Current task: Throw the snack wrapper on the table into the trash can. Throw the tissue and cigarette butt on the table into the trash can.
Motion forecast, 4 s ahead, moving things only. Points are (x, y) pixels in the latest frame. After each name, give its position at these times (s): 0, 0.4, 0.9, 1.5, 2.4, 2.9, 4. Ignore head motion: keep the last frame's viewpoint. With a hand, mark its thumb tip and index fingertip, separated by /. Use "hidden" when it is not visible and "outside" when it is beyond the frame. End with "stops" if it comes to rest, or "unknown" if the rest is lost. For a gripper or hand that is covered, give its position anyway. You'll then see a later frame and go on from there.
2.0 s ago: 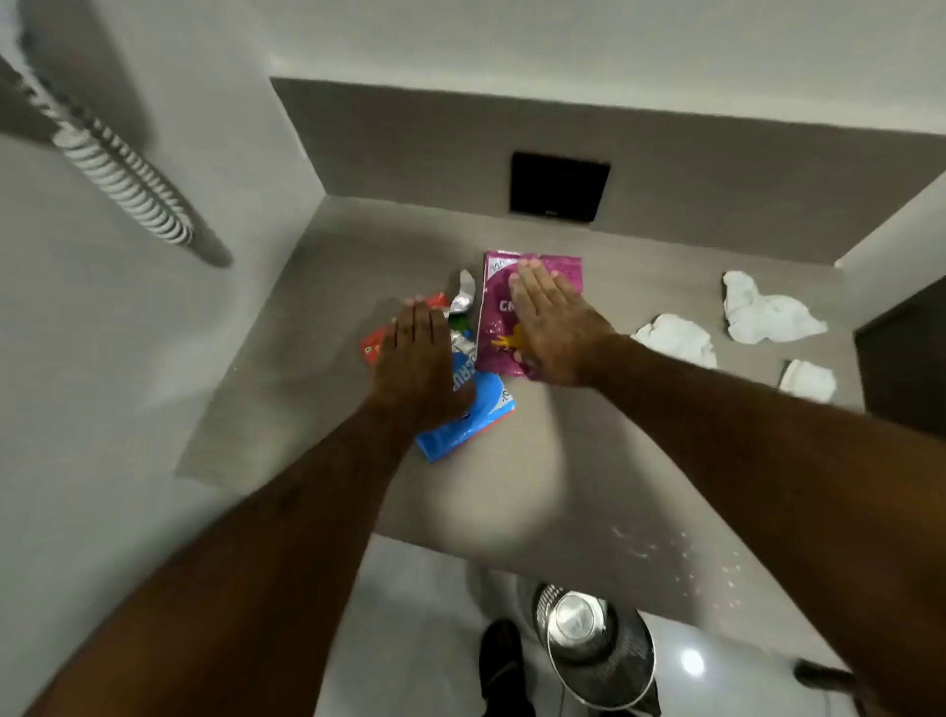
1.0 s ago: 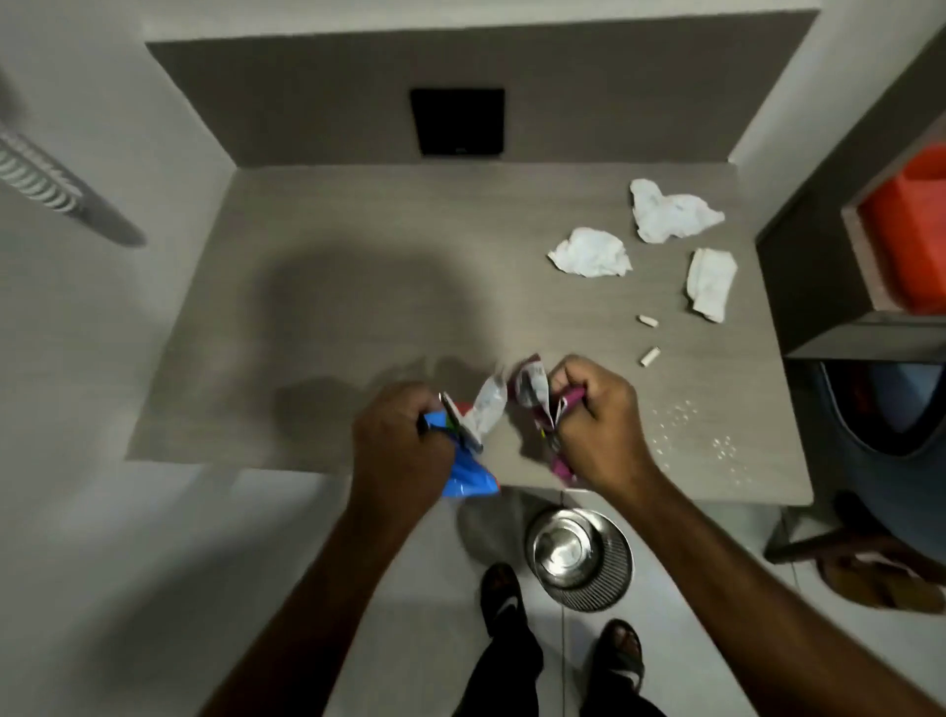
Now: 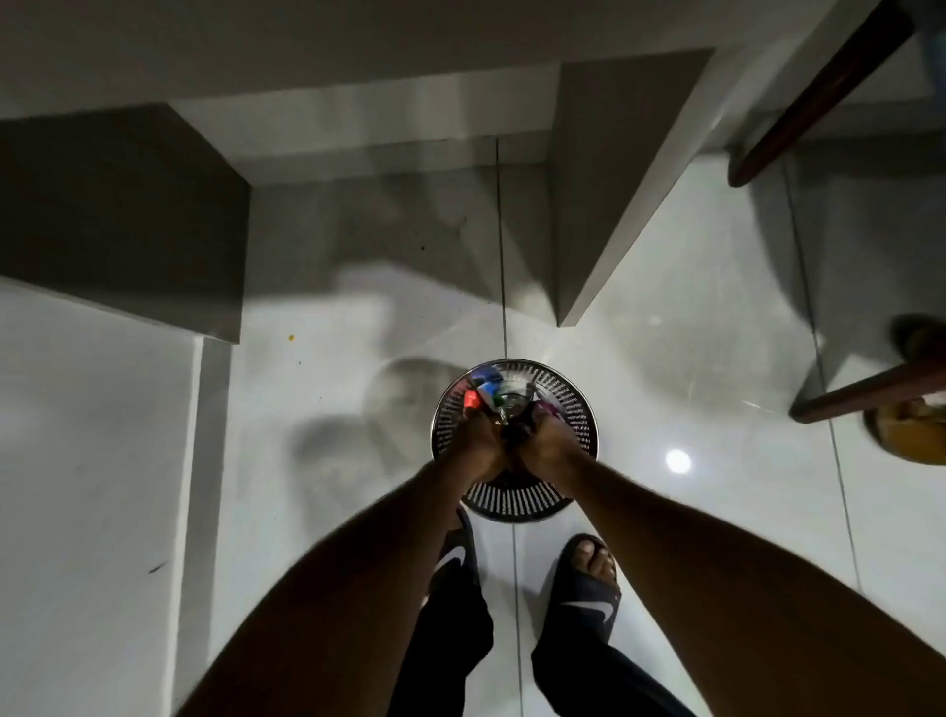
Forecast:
magenta snack wrapper: (541, 409) (539, 427) (536, 449) stops
blue and red snack wrappers: (485, 389) (484, 404) (484, 430) stops
crumpled white tissue: outside outside outside outside (730, 394) (511, 444) hidden
large crumpled white tissue: outside outside outside outside (772, 333) (507, 424) hidden
folded white tissue: outside outside outside outside outside (548, 441) (552, 421)
left hand: (513, 407)/(505, 411) (491, 497)/(528, 423) unknown
right hand: (516, 433)/(521, 415) (580, 478)/(541, 400) unknown

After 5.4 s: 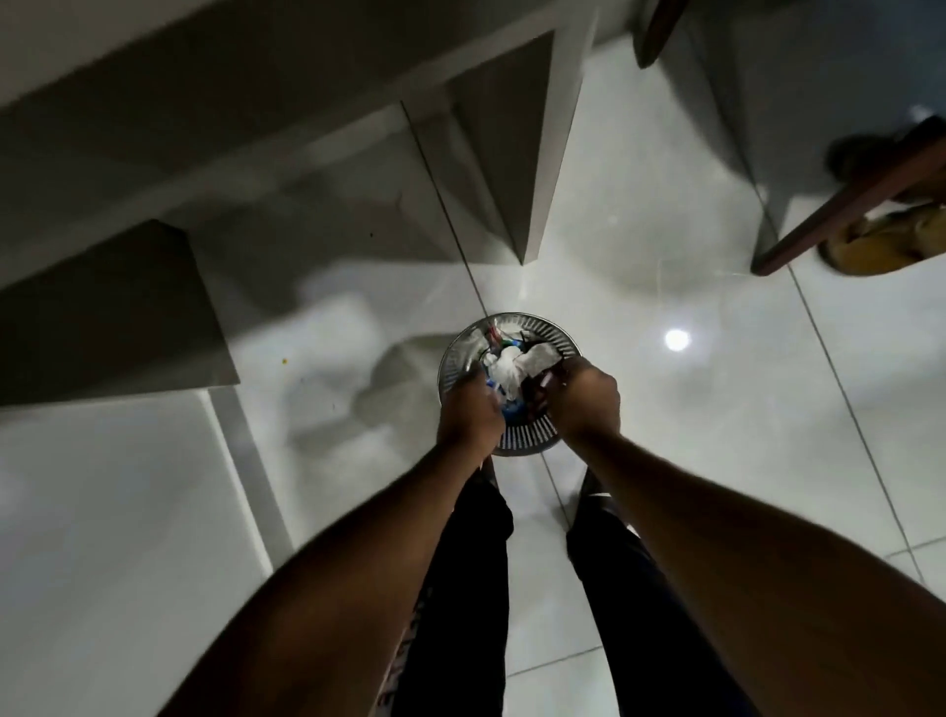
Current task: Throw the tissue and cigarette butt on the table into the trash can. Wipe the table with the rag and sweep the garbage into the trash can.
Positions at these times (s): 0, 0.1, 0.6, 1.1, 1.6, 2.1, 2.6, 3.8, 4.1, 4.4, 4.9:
coral pink rag: hidden hidden hidden hidden hidden hidden (664, 354) hidden outside hidden outside
round metal trash can: (510, 383) (510, 383) (510, 383) (510, 383) (510, 383) (510, 383) (510, 383) (433, 362) (362, 455) (320, 478) (186, 518)
left hand: (491, 394)/(487, 372) (498, 387)/(483, 346) unknown
right hand: (551, 380)/(556, 375) (557, 376)/(554, 365) outside unknown

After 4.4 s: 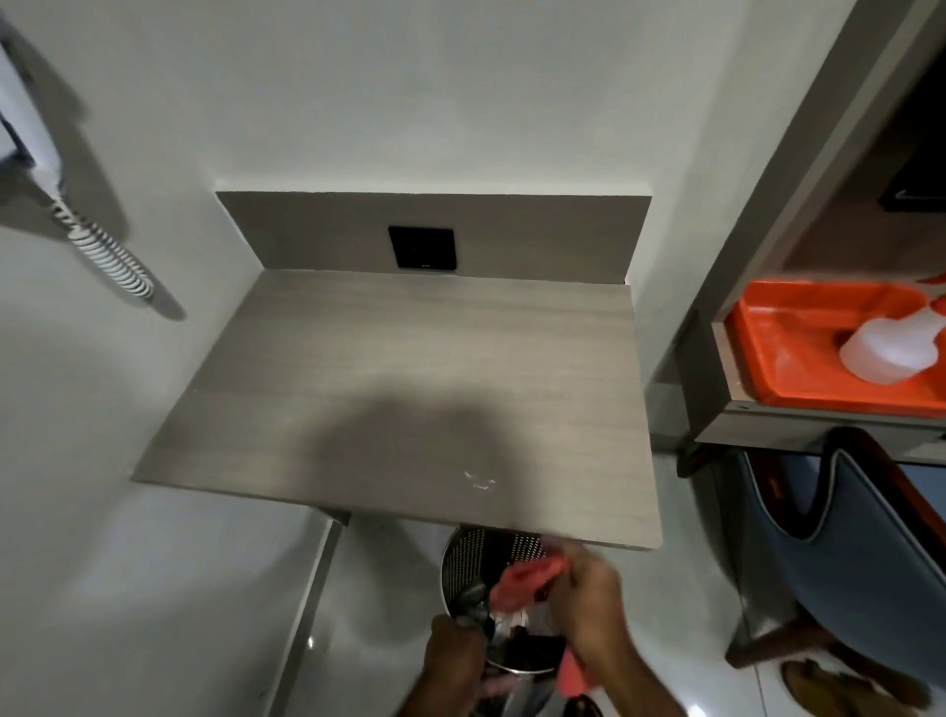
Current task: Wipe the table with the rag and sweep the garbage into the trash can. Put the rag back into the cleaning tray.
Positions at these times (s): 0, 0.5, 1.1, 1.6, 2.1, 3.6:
coral pink rag: (540, 591) (497, 495) (535, 619) (549, 645) (558, 623) (797, 324)
round metal trash can: (506, 603) (471, 596) (502, 623) (527, 635) (516, 655) hidden
left hand: (485, 627)/(487, 630) (441, 614)/(444, 609) (481, 637)/(480, 642) (508, 649)/(505, 655) (552, 619)/(546, 623) (773, 313)/(771, 316)
right hand: (567, 577)/(542, 545) (474, 517)/(448, 477) (545, 631)/(536, 607) (562, 661)/(560, 634) (543, 682)/(562, 646) (802, 357)/(796, 364)

